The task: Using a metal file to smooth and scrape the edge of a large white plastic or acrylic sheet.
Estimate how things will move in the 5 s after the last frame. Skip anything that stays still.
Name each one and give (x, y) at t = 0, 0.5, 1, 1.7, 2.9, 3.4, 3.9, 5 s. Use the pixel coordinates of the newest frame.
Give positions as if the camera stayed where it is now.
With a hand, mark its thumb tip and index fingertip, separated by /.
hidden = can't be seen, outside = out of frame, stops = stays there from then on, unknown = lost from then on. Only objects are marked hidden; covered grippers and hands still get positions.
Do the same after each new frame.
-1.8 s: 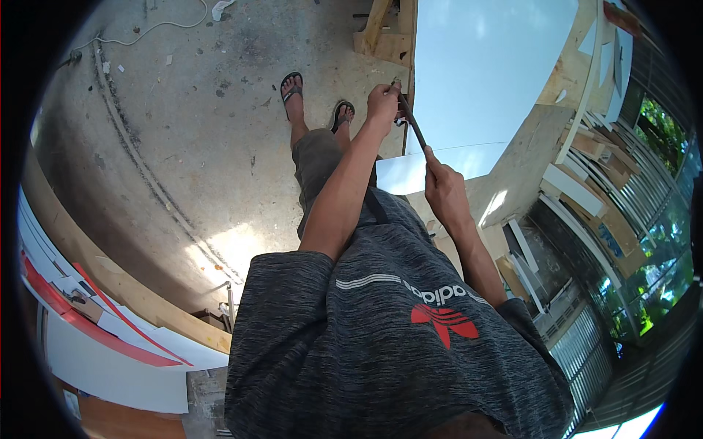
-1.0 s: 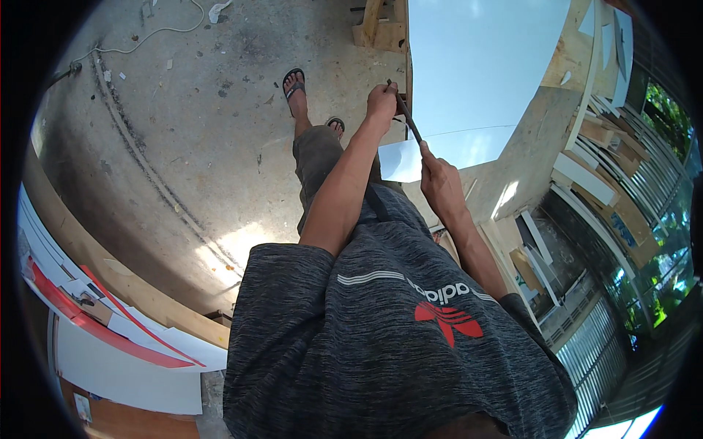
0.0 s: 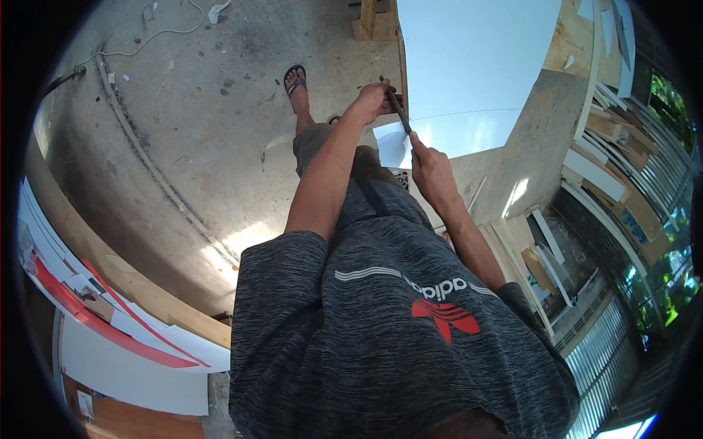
metal file with red and black handle: (401, 115) (411, 127) (412, 117) (472, 148) (423, 88) (419, 90) (427, 85) (415, 98)
small white sheet offcut: (389, 144) (389, 144) (388, 137) (365, 131) (394, 93) stops
left hand: (387, 79)/(396, 92) (383, 89)/(400, 105) (378, 102)/(400, 115) (353, 121)/(371, 115) (394, 44)/(406, 58) (407, 55)/(408, 67) (393, 66)/(413, 76) (380, 78)/(409, 83)
right hand: (416, 154)/(412, 133) (424, 176)/(423, 152) (420, 161)/(426, 137) (469, 144)/(458, 138) (436, 125)/(439, 112) (428, 124)/(432, 116) (440, 127)/(444, 116) (425, 133)/(428, 129)

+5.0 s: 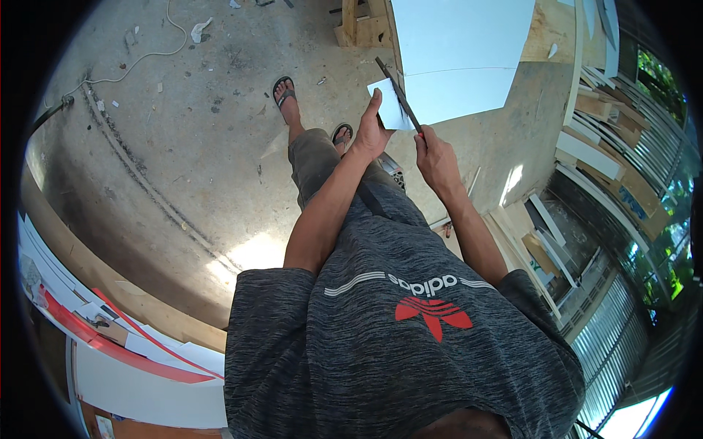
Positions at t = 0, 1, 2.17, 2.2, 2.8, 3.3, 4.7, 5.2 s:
metal file with red and black handle: (405, 104) (409, 119) (417, 83) (416, 86) (409, 91) (411, 96) (412, 111) (416, 115)
small white sheet offcut: (387, 103) (289, 105) (263, 147) stops
left hand: (370, 88)/(398, 90) (318, 95)/(325, 109) (390, 48)/(399, 58) (389, 50)/(398, 60) (388, 61)/(398, 69) (388, 65)/(399, 72) (392, 80)/(403, 88) (395, 83)/(405, 91)
right hand: (417, 138)/(420, 134) (421, 156)/(424, 146) (435, 109)/(436, 102) (435, 111)/(435, 105) (430, 119)/(431, 113) (428, 126)/(429, 120) (430, 142)/(431, 136) (431, 147)/(432, 140)

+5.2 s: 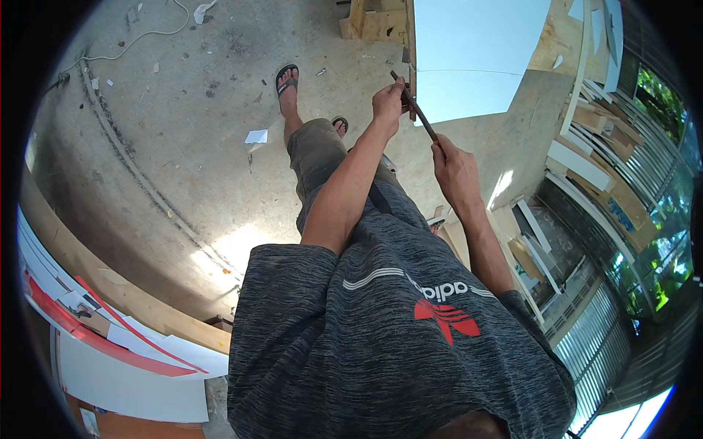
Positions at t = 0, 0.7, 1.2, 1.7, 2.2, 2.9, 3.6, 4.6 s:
metal file with red and black handle: (418, 112) (411, 113) (410, 164) (478, 170) (417, 27) (410, 64) (440, 169) (472, 105)
left hand: (399, 79)/(408, 87) (390, 80)/(399, 88) (411, 124)/(402, 109) (367, 152)/(365, 140) (367, 58)/(369, 53) (264, 130)/(267, 130) (426, 87)/(453, 74) (476, 87)/(473, 85)
right hand: (433, 145)/(434, 138) (421, 140)/(423, 136) (421, 187)/(422, 184) (467, 191)/(469, 191) (438, 52)/(431, 40) (428, 93)/(420, 82) (425, 161)/(422, 159) (459, 102)/(457, 106)

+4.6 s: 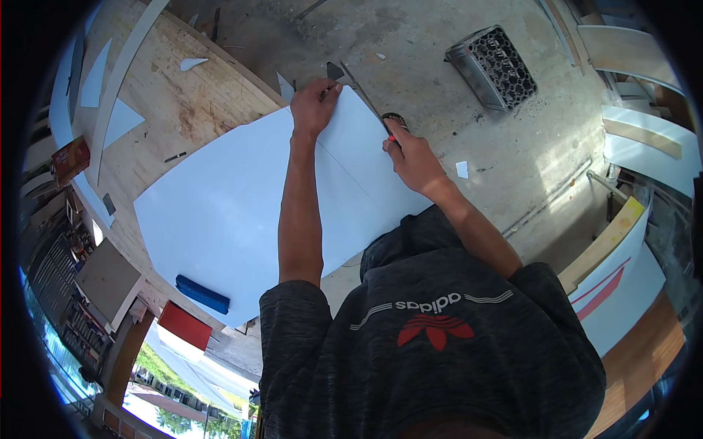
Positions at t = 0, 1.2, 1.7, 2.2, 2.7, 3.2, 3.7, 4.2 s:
metal file with red and black handle: (371, 106) (359, 93) (353, 87) (352, 87) (350, 86) (352, 86) (353, 88) (358, 91)
left hand: (338, 88)/(337, 87) (344, 86)/(341, 84) (348, 69)/(350, 92) (345, 67)/(347, 92) (344, 67)/(346, 91) (347, 69)/(347, 90) (347, 67)/(347, 82) (356, 74)/(352, 90)
right hand: (386, 144)/(387, 125) (379, 131)/(375, 106) (373, 124)/(369, 102) (375, 122)/(369, 99) stops

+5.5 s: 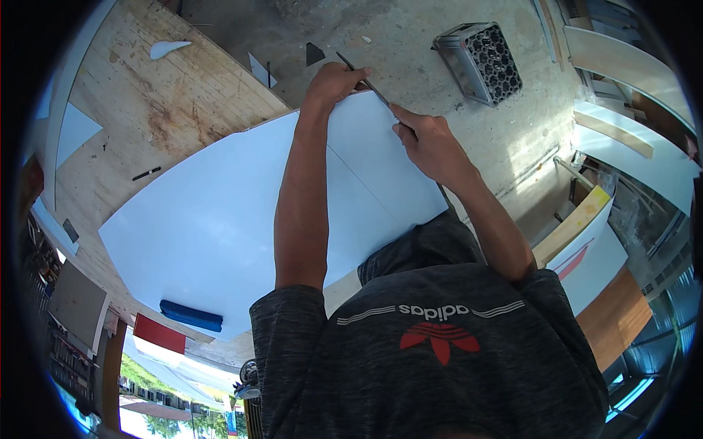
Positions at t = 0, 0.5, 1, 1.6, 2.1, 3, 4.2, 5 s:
metal file with red and black handle: (378, 94) (380, 97) (400, 103) (396, 109) (396, 114) (398, 117) (407, 130) (411, 141)
left hand: (374, 71)/(364, 84) (375, 77)/(361, 88) (358, 61)/(347, 46) (373, 84)/(378, 80) (379, 90)/(383, 83) (388, 100)/(387, 97) (384, 123)/(393, 105) (395, 142)/(403, 124)
right hand: (401, 129)/(395, 110) (403, 133)/(398, 115) (423, 151)/(419, 128) (414, 150)/(409, 127) (413, 148)/(409, 128) (411, 152)/(408, 133) (420, 168)/(417, 146) (421, 172)/(419, 153)

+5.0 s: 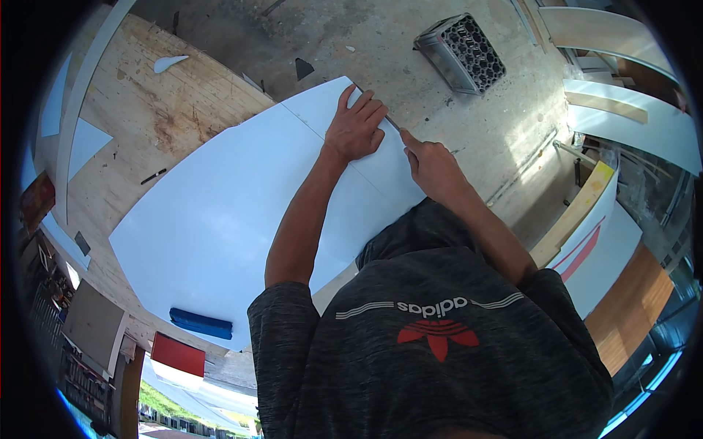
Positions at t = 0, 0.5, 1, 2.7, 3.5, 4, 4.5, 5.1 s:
metal file with red and black handle: (392, 123) (401, 133) (405, 136) (416, 157) (423, 161) (426, 165) (425, 165) (429, 170)
left hand: (379, 128)/(384, 111) (385, 137)/(391, 118) (392, 140)/(394, 124) (403, 163)/(407, 147) (411, 164)/(413, 151) (409, 166)/(417, 146) (414, 170)/(418, 153) (417, 174)/(420, 158)
right hand: (406, 151)/(402, 133) (416, 158)/(410, 141) (419, 161)/(413, 144) (429, 181)/(424, 163) (433, 185)/(429, 169) (437, 191)/(434, 175) (437, 188)/(432, 172) (441, 195)/(436, 178)

